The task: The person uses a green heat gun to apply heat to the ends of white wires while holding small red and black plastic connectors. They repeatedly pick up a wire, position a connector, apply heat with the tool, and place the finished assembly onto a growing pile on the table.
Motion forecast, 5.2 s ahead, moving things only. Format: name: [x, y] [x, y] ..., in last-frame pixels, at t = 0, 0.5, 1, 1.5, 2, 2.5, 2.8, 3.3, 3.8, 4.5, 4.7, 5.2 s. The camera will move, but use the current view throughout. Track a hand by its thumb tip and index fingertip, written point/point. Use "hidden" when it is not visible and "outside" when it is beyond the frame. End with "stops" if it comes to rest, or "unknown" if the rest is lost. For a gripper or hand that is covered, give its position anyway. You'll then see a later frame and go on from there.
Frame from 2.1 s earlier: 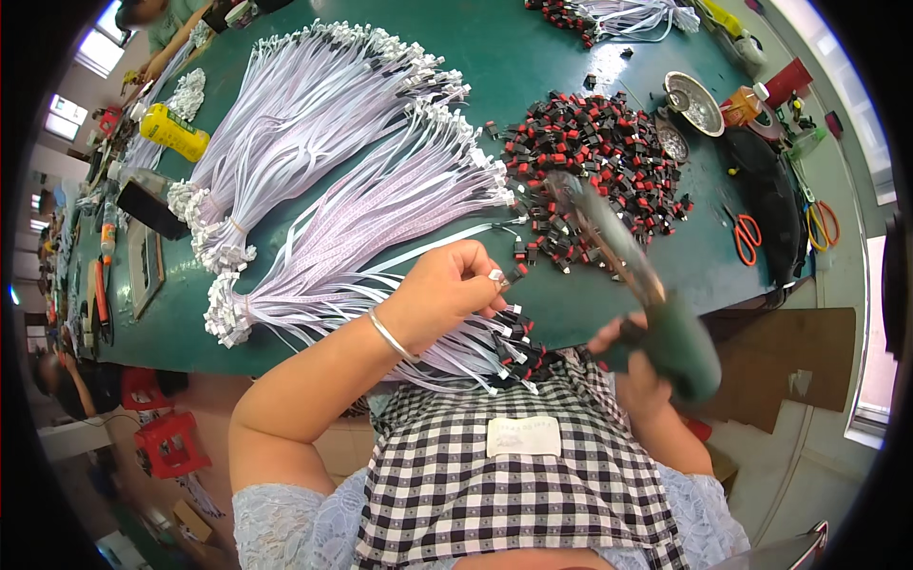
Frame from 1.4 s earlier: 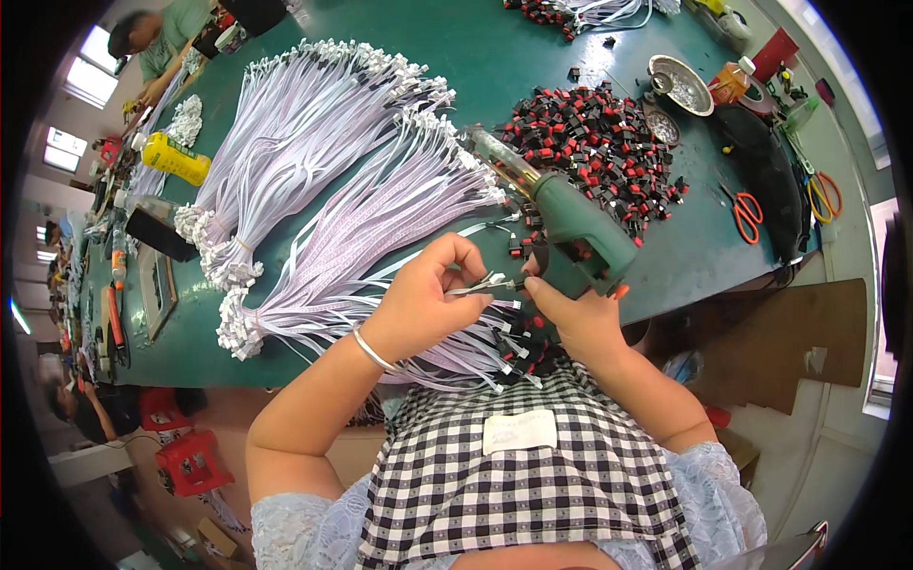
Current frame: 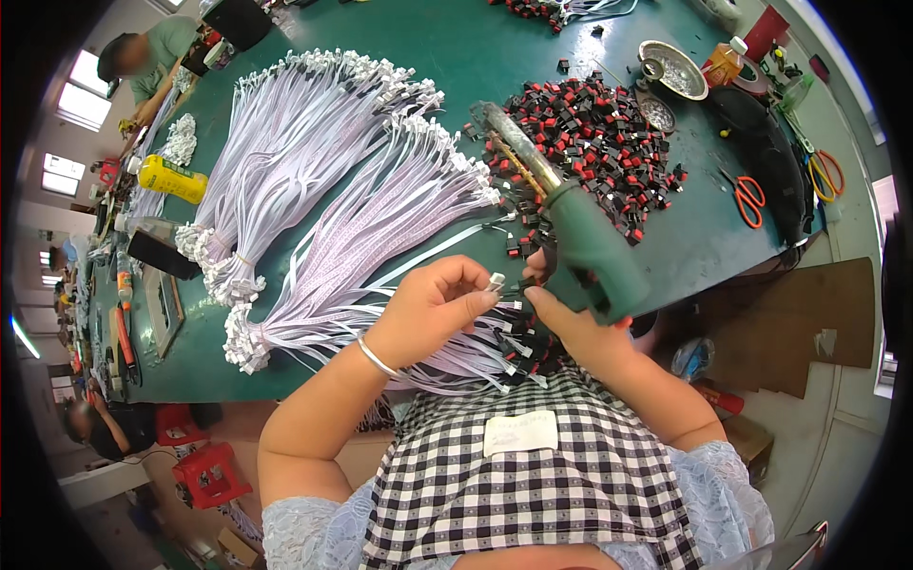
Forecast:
green soldering gun: [579, 228] [563, 278] [559, 295] [616, 291] [637, 375] [633, 372] [652, 356] [571, 243] [579, 262] [742, 242] [715, 232] [628, 261]
white ribbon wire with plug: [494, 284] [490, 282] [500, 301] [499, 294] [501, 277] [502, 277] [500, 279] [506, 304] [503, 303] [487, 312] [482, 351] [487, 358]
red and black switch connector: [525, 286] [526, 296] [519, 300] [520, 287] [520, 271] [521, 272] [518, 274] [532, 302] [535, 311] [515, 322] [509, 366] hidden
left hand: [491, 303]/[488, 293] [498, 295]/[496, 293] [505, 306]/[496, 308] [504, 302]/[490, 302] [504, 287]/[492, 290] [504, 288]/[492, 292] [504, 291]/[489, 293] [499, 325]/[494, 314] [502, 319]/[494, 314] [487, 329]/[480, 326] [481, 365]/[479, 353] [482, 360]/[490, 334]
right hand: [529, 295]/[536, 265] [523, 320]/[520, 274] [519, 322]/[526, 272] [567, 307]/[570, 263] [608, 388]/[611, 361] [601, 387]/[604, 360] [624, 358]/[619, 330] [533, 310]/[533, 282] [531, 325]/[535, 300] [658, 272]/[660, 236] [692, 246]/[701, 221] [649, 249]/[649, 227]

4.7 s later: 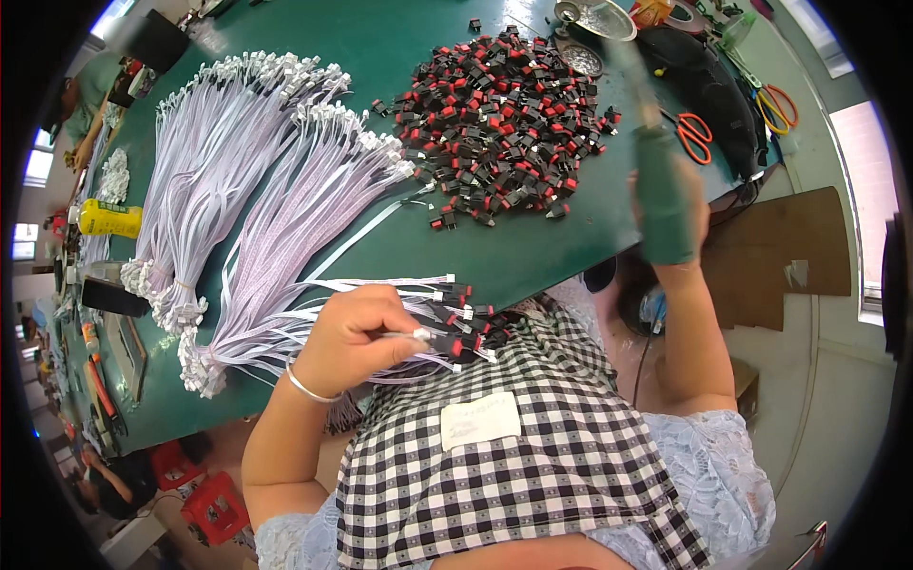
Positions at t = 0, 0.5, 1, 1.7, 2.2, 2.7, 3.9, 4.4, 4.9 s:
green soldering gun: [658, 171] [566, 215] [651, 168] [502, 157] [490, 186] [469, 206] [555, 223] [591, 333] [588, 328]
white ribbon wire with plug: [382, 215] [382, 215] [416, 203] [436, 277] [413, 267] [407, 277] [402, 263] [406, 255] [410, 255]
red and black switch connector: hidden hidden [590, 221] [458, 247] [464, 256] [454, 267] [440, 250] [441, 240] [445, 240]
left hand: [419, 349]/[414, 338] [419, 344]/[422, 316] [399, 213]/[396, 205] [418, 292]/[408, 284] [413, 284]/[414, 275] [413, 300]/[411, 287] [423, 267]/[417, 269] [428, 257]/[421, 259] [429, 260]/[424, 260]
right hand: [634, 189]/[640, 161] [588, 199]/[583, 175] [591, 234]/[606, 181] [471, 257]/[469, 195] [466, 270]/[464, 233] [462, 281]/[458, 248] [512, 268]/[510, 236] [563, 347]/[563, 317] [560, 345]/[558, 317]

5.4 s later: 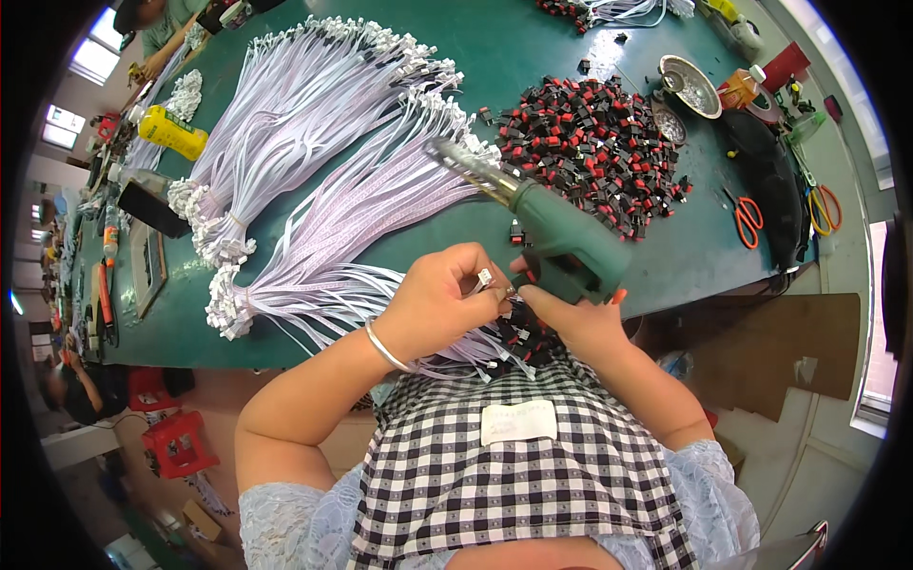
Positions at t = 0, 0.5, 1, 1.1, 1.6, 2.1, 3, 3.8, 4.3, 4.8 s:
green soldering gun: [553, 222] [577, 211] [572, 220] [579, 222] [568, 215] [558, 255] [561, 297] [566, 297] [576, 288] [627, 378]
white ribbon wire with plug: [482, 279] [485, 276] [488, 285] [489, 288] [484, 273] [496, 280] [492, 275] [497, 274] [498, 269] [502, 255]
red and black switch connector: [519, 282] [530, 277] [530, 284] [535, 289] [523, 279] [518, 282] [518, 286] [520, 286] [523, 276] [522, 252]
left hand: [500, 296]/[495, 290] [492, 298]/[487, 266] [486, 298]/[483, 256] [486, 302]/[487, 257] [491, 290]/[486, 270] [498, 290]/[489, 288] [502, 287]/[503, 289] [507, 285]/[505, 287] [508, 280]/[504, 284] [505, 268]/[500, 266]
right hand: [523, 291]/[524, 263] [529, 284]/[535, 260] [525, 292]/[531, 264] [537, 296]/[541, 265] [528, 280]/[534, 253] [521, 298]/[522, 262] [520, 307]/[534, 266] [531, 291]/[528, 270] [533, 297]/[546, 250] [595, 380]/[600, 367]

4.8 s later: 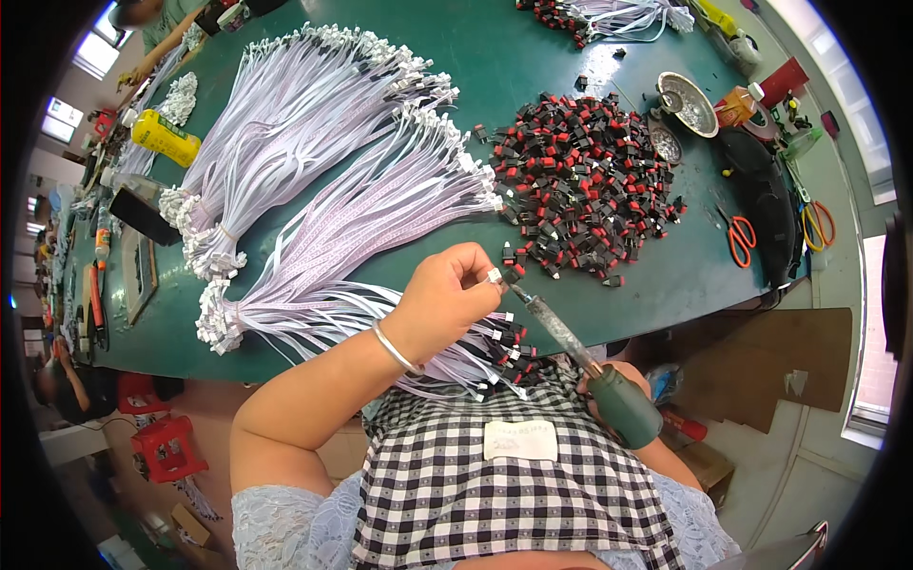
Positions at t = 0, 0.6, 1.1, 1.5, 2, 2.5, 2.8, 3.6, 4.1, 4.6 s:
green soldering gun: [616, 396] [607, 390] [570, 261] [580, 276] [566, 292] [754, 299] [606, 309] [724, 266] [638, 252] [609, 267]
white ribbon wire with plug: [494, 276] [493, 275] [493, 301] [485, 304] [493, 315] [485, 343] [488, 384] hidden hidden hidden
red and black switch connector: [514, 274] [513, 272] [527, 311] [528, 313] [522, 318] [506, 360] [508, 379] hidden hidden hidden
white ribbon wire with plug: hidden hidden hidden hidden hidden hidden hidden [455, 177] [510, 301] [504, 323]
red and black switch connector: hidden hidden hidden hidden hidden hidden hidden [651, 295] [570, 307] [545, 321]
left hand: [496, 290]/[491, 287] [494, 291]/[488, 287] [499, 316]/[492, 312] [489, 327]/[486, 304] [491, 327]/[484, 309] [479, 344]/[477, 336] [473, 383]/[486, 377] [447, 184]/[437, 176] [457, 301]/[485, 283] [486, 328]/[495, 318]
right hand: [584, 398]/[589, 385] [574, 399]/[583, 374] [533, 317]/[538, 286] [524, 323]/[530, 296] [513, 336]/[519, 302] [684, 292]/[683, 279] [637, 294]/[637, 276] [664, 298]/[680, 265] [574, 325]/[595, 259] [547, 341]/[565, 266]

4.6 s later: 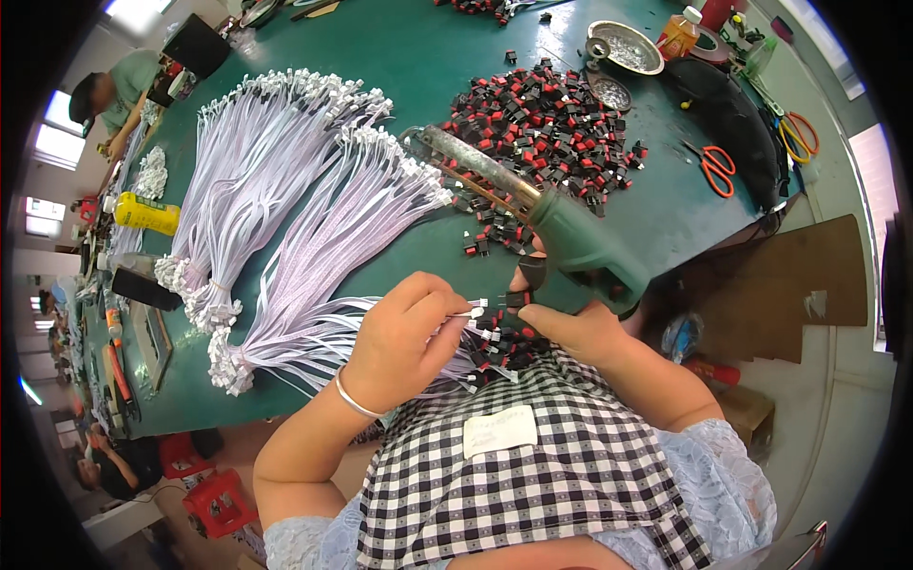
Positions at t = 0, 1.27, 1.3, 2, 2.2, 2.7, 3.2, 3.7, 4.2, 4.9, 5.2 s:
green soldering gun: [571, 231] [509, 216] [509, 216] [629, 313] [626, 323] [519, 215] [510, 217] [622, 295] [631, 366] [624, 363] [625, 267]
white ribbon wire with plug: [472, 311] [463, 301] [463, 301] [463, 289] [466, 287] [465, 302] [464, 299] [464, 289] [466, 284] [466, 280] [461, 287]
red and black switch connector: [518, 299] [483, 297] [483, 297] [485, 282] [488, 280] [488, 294] [484, 294] [485, 280] [486, 275] [485, 271] [483, 281]
left hand: [457, 319]/[462, 308] [463, 316]/[457, 313] [463, 316]/[456, 313] [467, 298]/[460, 299] [469, 298]/[462, 299] [472, 313]/[463, 313] [470, 307]/[459, 311] [468, 297]/[460, 300] stops
right hand: [525, 319]/[526, 240] [489, 291]/[488, 261] [489, 289]/[487, 264] [581, 333]/[571, 291] [578, 342]/[585, 302] [493, 293]/[494, 270] [487, 288]/[489, 268] [565, 311]/[562, 291] [598, 365]/[598, 357] [590, 359]/[591, 355] [574, 317]/[576, 276]

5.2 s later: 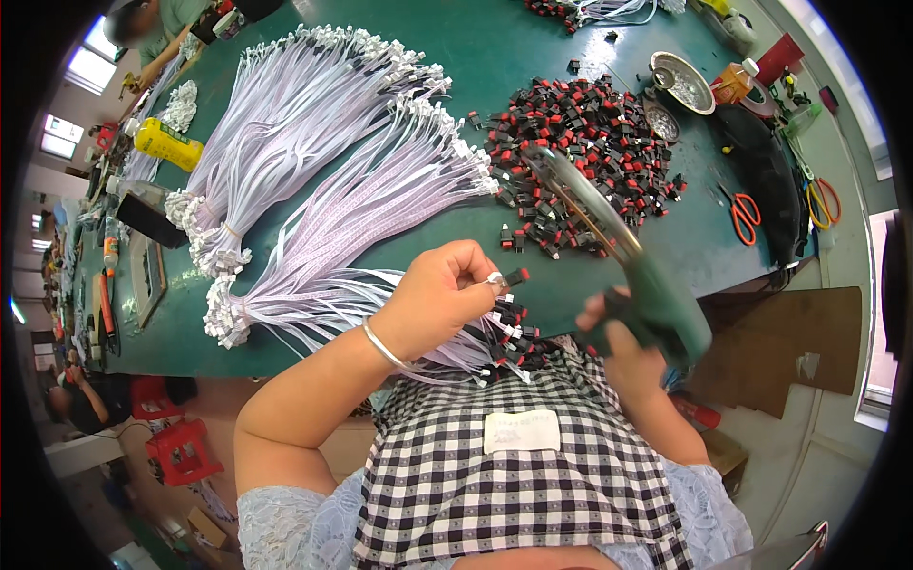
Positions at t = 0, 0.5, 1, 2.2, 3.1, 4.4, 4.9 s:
green soldering gun: [653, 291] [570, 227] [569, 224] [585, 248] [572, 240] [579, 243] [572, 228]
white ribbon wire with plug: [495, 278] [498, 289] [504, 295] [491, 300] [477, 286] [482, 270] [490, 279]
red and black switch connector: [518, 276] [525, 288] [523, 288] [523, 291] [516, 304] [521, 294] [519, 294]
left hand: [497, 288]/[486, 289] [500, 312]/[497, 290] [481, 297]/[491, 288] [491, 317]/[489, 284] [478, 296]/[470, 287] [483, 286]/[482, 277] [494, 292]/[487, 274]
right hand: [596, 330]/[604, 290] [529, 293]/[532, 258] [528, 291]/[533, 272] [520, 302]/[527, 278] [519, 293]/[532, 269] [521, 301]/[523, 279] [526, 295]/[523, 276]

